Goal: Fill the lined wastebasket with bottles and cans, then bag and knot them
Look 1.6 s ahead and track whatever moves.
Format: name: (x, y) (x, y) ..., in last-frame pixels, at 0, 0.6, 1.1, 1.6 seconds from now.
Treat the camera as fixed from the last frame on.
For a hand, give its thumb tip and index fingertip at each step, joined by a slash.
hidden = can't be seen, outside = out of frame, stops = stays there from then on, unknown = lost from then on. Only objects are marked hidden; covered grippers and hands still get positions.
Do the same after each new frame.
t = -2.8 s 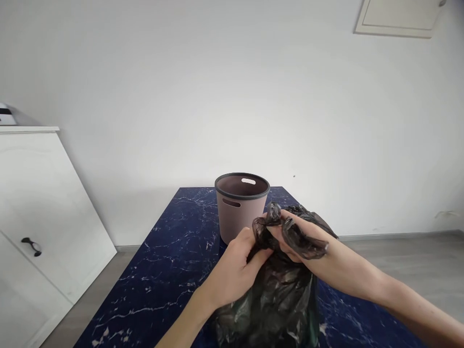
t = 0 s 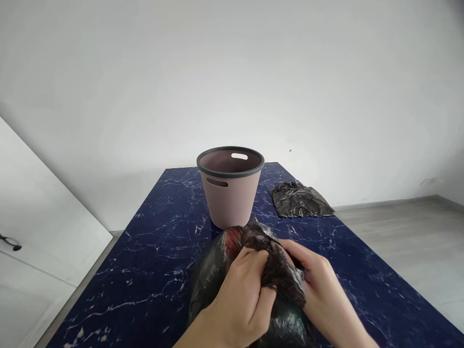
full black trash bag: (246, 293) (245, 291) (256, 294) (262, 298)
left hand: (272, 278)/(284, 282) (275, 284)/(285, 270) (266, 281)/(268, 261) (252, 242)/(262, 267)
right hand: (275, 249)/(271, 262) (268, 250)/(258, 249) (307, 296)/(275, 285) (302, 256)/(294, 262)

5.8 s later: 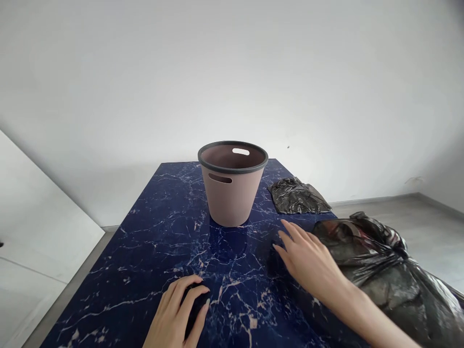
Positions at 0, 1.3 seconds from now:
empty black bin liner: (298, 196) (261, 288)
right hand: (280, 244)/(279, 232) (276, 321)/(264, 316)

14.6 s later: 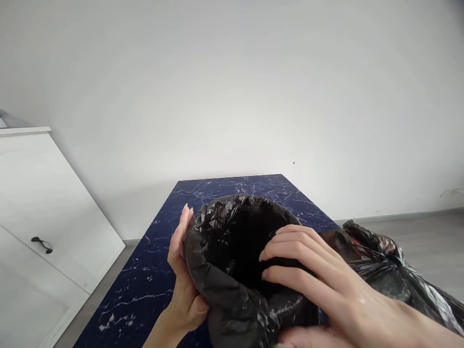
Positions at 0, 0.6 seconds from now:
empty black bin liner: (246, 263) (259, 204)
mauve plastic wastebasket: (250, 285) (261, 223)
right hand: outside/(267, 281) (265, 221)/(288, 221)

